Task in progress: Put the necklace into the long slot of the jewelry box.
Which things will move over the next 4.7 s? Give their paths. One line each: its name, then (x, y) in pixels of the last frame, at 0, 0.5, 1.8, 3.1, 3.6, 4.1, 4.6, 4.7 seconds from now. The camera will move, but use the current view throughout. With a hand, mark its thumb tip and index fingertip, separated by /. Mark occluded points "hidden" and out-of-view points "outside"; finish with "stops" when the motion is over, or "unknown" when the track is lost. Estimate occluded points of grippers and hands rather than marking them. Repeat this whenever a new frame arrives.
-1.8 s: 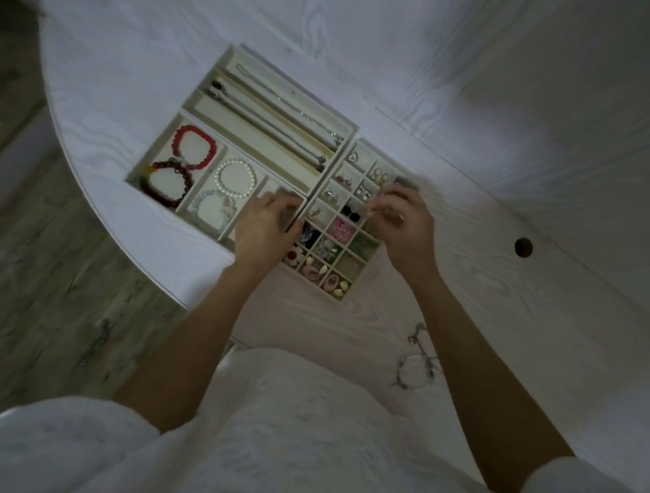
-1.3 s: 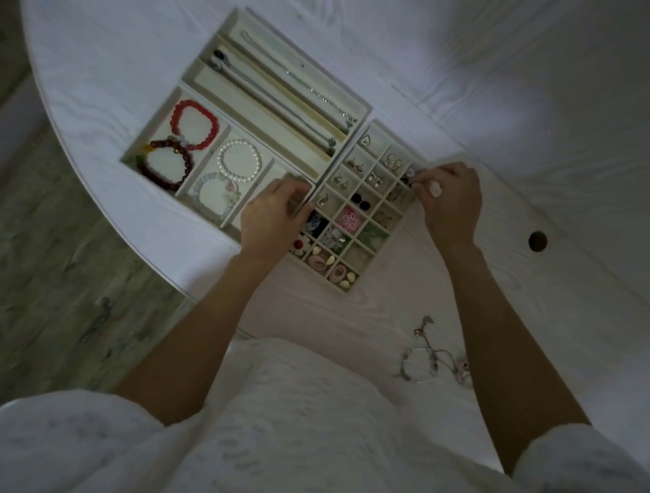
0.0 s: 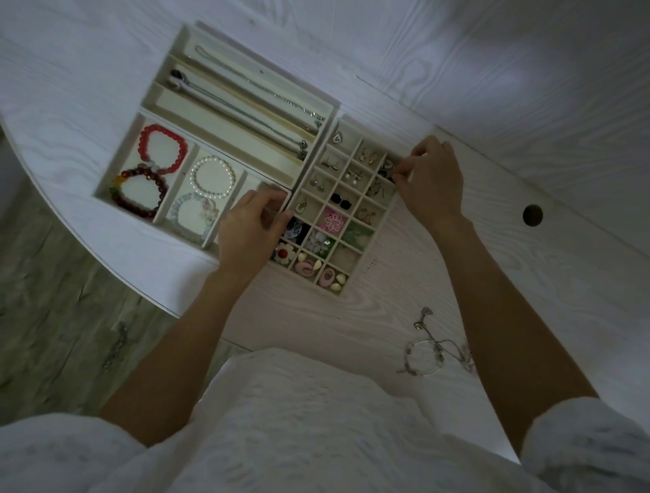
thin silver chain necklace: (435, 340) (435, 340) (473, 343) (439, 341) (307, 233) (174, 122) (196, 96) (206, 106)
left hand: (288, 208)/(282, 197) (364, 276)/(367, 248) (428, 319)/(452, 289) (395, 317)/(400, 324) (245, 239)/(246, 249) (161, 105)/(184, 121) (153, 82)/(155, 89) (145, 80)/(147, 89)
right hand: (401, 168)/(401, 170) (446, 316)/(452, 307) (479, 322)/(471, 325) (505, 318)/(515, 299) (395, 192)/(398, 191) (170, 110)/(166, 106) (231, 110)/(232, 124) (259, 113)/(259, 122)

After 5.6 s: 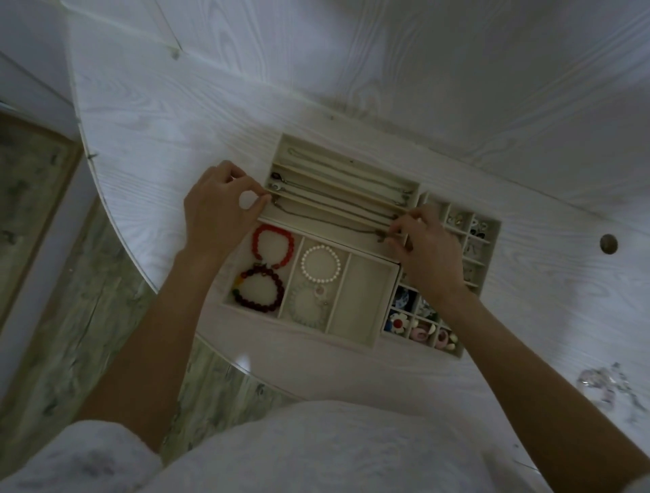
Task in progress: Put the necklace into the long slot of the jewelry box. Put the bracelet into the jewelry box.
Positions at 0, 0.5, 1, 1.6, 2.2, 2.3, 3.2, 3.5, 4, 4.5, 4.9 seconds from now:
thin silver chain necklace: (325, 221) (322, 219) (326, 221) (344, 230) (346, 228) (344, 229) (333, 226) stops
left hand: (269, 195)/(260, 194) (279, 199)/(271, 172) (276, 201)/(260, 179) (298, 233)/(298, 219) (340, 228)/(334, 228) (337, 227)/(330, 231) (320, 223)/(319, 224) (321, 224)/(321, 224) (460, 342)/(458, 326) (564, 399)/(565, 376) (605, 384)/(575, 375)
right hand: (391, 238)/(397, 235) (385, 255)/(383, 255) (398, 264)/(397, 265) (419, 252)/(410, 243) (405, 235)/(408, 234) (404, 236)/(407, 234) (396, 242)/(393, 246) (403, 247)/(398, 255) (516, 358)/(511, 355) (590, 424)/(588, 403) (613, 402)/(622, 396)

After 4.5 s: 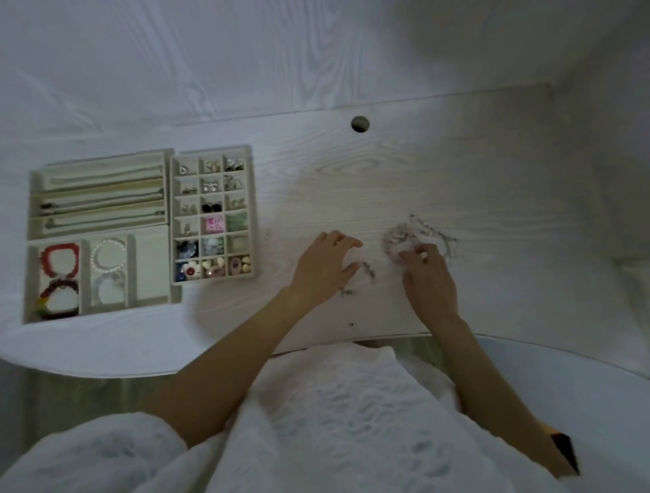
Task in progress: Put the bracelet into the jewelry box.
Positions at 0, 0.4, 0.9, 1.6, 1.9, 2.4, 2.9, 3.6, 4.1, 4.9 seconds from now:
pale pink bead bracelet: (401, 243) (408, 242) (420, 234) (366, 231) (238, 248) (147, 250) (151, 249) (152, 246) stops
silver triangular earring: (349, 247) (349, 247) (349, 247) (349, 247) (349, 247) hidden hidden hidden (342, 247) (299, 237)
left hand: (358, 261)/(357, 243) (399, 233)/(379, 239) (404, 239)/(405, 234) (379, 226)/(381, 224) (220, 260)/(211, 240) (120, 265)/(117, 246) (125, 268)/(136, 262) (151, 262)/(148, 250) (164, 289)/(162, 262) (170, 288)/(169, 262)
right hand: (408, 272)/(404, 257) (416, 244)/(425, 236) (443, 233)/(440, 229) (371, 238)/(367, 227) (250, 233)/(247, 231) (137, 239)/(142, 231) (156, 267)/(168, 262) (173, 247)/(173, 241) (345, 251)/(345, 239) (301, 238)/(296, 238)

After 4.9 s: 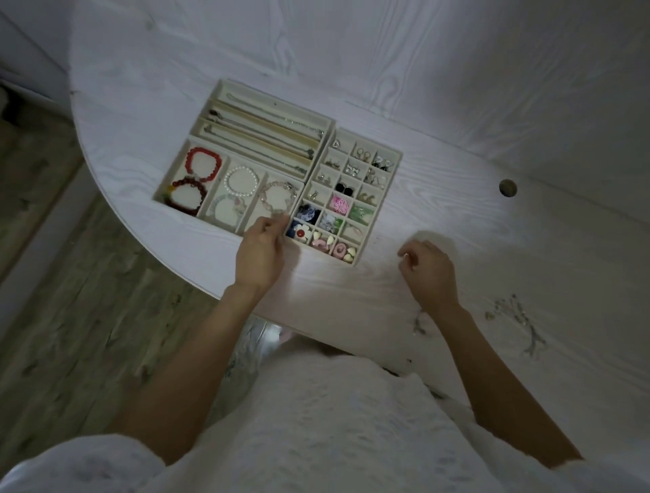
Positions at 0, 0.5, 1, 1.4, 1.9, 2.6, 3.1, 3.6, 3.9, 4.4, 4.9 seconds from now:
silver triangular earring: (403, 255) (332, 171) (345, 130) (342, 138) (341, 142) stops
silver charm bangle: (425, 322) (425, 322) (425, 322) (425, 322) (425, 322) (425, 322) (425, 322) (425, 322) (416, 294) (365, 266) (264, 222)
left hand: (276, 237)/(286, 215) (278, 229)/(283, 215) (292, 193)/(293, 183) (298, 191)/(297, 181) (299, 192)/(297, 182) (299, 193)/(297, 182) (305, 195)/(304, 185) (353, 243)/(356, 220) (410, 288)/(416, 266) (348, 258)/(349, 260) (245, 219)/(251, 200)
right hand: (408, 258)/(402, 255) (341, 172)/(337, 171) (352, 134)/(351, 134) (349, 130)/(350, 135) (349, 130)/(349, 134) (346, 135)/(347, 142) (377, 164)/(374, 161) (445, 308)/(461, 303) (432, 297)/(435, 294) (383, 263)/(391, 254) (275, 225)/(273, 209)

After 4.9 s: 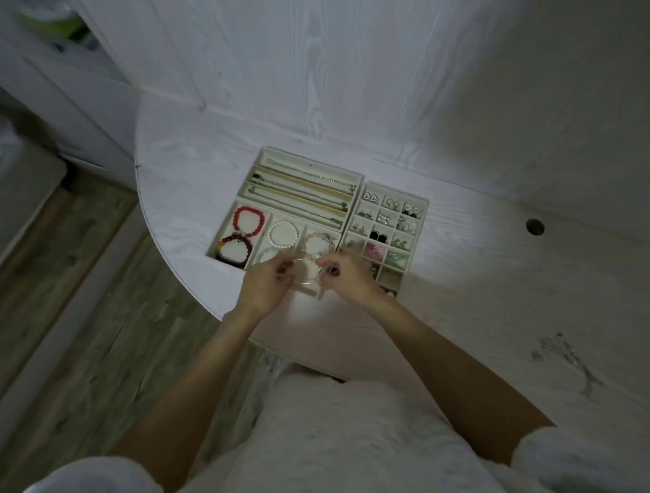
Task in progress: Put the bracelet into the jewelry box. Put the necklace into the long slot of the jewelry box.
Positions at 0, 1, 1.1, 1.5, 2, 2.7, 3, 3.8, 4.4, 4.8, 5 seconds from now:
silver beaded necklace: (576, 360) (576, 360) (576, 360) (576, 360) (576, 360) (575, 368) (630, 362) (555, 310) (331, 226) (290, 203) (287, 205)
left hand: (292, 270)/(296, 253) (286, 277)/(293, 278) (284, 283)/(289, 287) (297, 285)/(302, 280) (470, 317)/(472, 314) (572, 341)/(563, 334) (614, 335)/(605, 334) (530, 312)/(528, 309) (285, 217)/(291, 226) (251, 196)/(255, 193) (250, 187)/(250, 192)
right hand: (320, 275)/(316, 260) (317, 294)/(317, 292) (317, 294)/(320, 294) (317, 283)/(317, 285) (545, 361)/(538, 353) (611, 380)/(606, 381) outside (606, 323)/(609, 327) (379, 228)/(373, 231) (334, 212)/(330, 211) (329, 218)/(327, 217)

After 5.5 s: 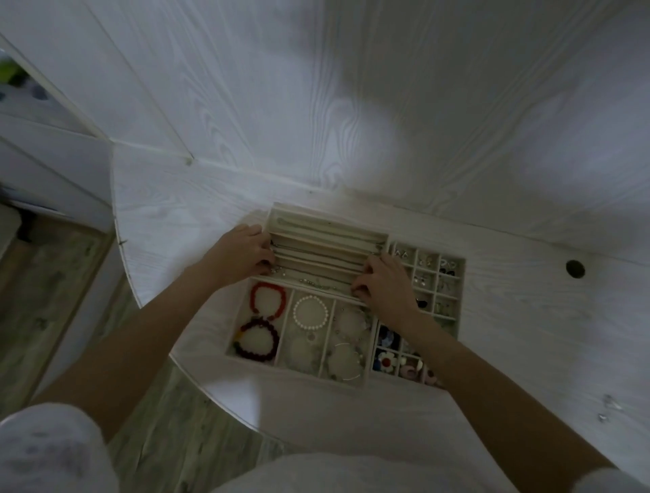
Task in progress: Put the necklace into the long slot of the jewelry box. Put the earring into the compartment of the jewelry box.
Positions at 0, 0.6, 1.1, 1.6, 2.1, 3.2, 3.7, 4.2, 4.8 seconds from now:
small silver earring: (611, 403) (611, 403) (611, 403) (611, 403) (611, 403) (611, 403) (491, 369) (443, 341) (432, 347)
left hand: (262, 278)/(266, 269) (261, 278)/(265, 272) (263, 280)/(267, 278) (265, 279)/(268, 278) (448, 358)/(438, 327) (449, 370)/(452, 344) (480, 386)/(479, 352) (436, 352)/(441, 345) (420, 353)/(418, 346)
right hand: (357, 300)/(356, 298) (365, 300)/(365, 297) (364, 303)/(366, 300) (363, 289)/(361, 287) (535, 373)/(527, 367) (561, 385)/(565, 372) (514, 380)/(506, 377) (459, 351)/(459, 348) (456, 356)/(451, 352)

